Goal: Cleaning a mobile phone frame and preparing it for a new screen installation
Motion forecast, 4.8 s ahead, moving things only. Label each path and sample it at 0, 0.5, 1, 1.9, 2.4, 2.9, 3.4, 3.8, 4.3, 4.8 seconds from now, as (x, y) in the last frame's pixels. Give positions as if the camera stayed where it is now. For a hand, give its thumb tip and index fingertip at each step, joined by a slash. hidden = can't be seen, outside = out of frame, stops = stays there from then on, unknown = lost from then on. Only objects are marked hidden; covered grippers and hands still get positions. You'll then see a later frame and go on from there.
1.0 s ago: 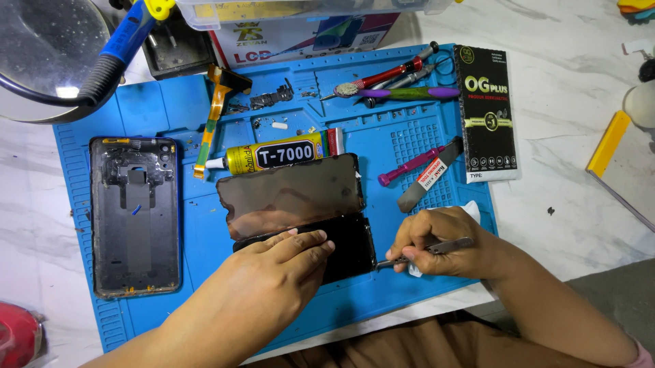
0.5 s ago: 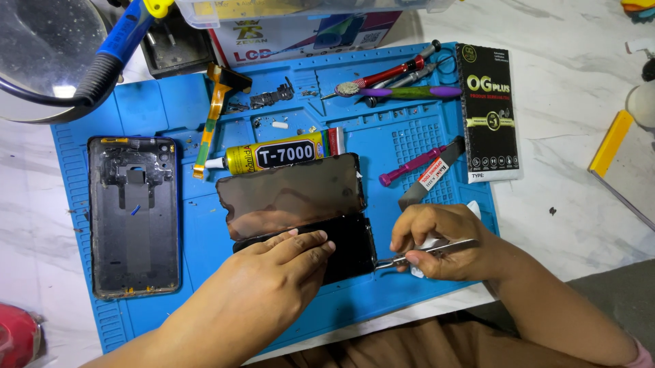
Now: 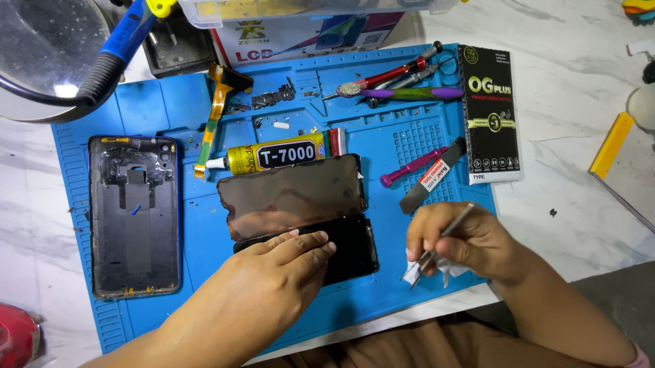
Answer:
metal curved-tip tweezers: (442, 242) (466, 221) (449, 252) (471, 310) (448, 268) (430, 260) (427, 264) (426, 252) (427, 252) (425, 261)
left hand: (315, 282)/(334, 248) (319, 265)/(334, 241) (324, 246)/(338, 227) (330, 263)/(342, 246) (322, 281)/(330, 259) (326, 272)/(331, 252) (324, 274)/(331, 254) (322, 274)/(336, 250) stops
right hand: (441, 250)/(430, 252) (449, 226)/(448, 218) (432, 263)/(436, 248) (451, 314)/(456, 301) (425, 270)/(431, 267) (409, 268)/(416, 265) (404, 270)/(413, 268) (407, 260)/(414, 257) (412, 259)/(417, 256) (405, 263)/(413, 265)

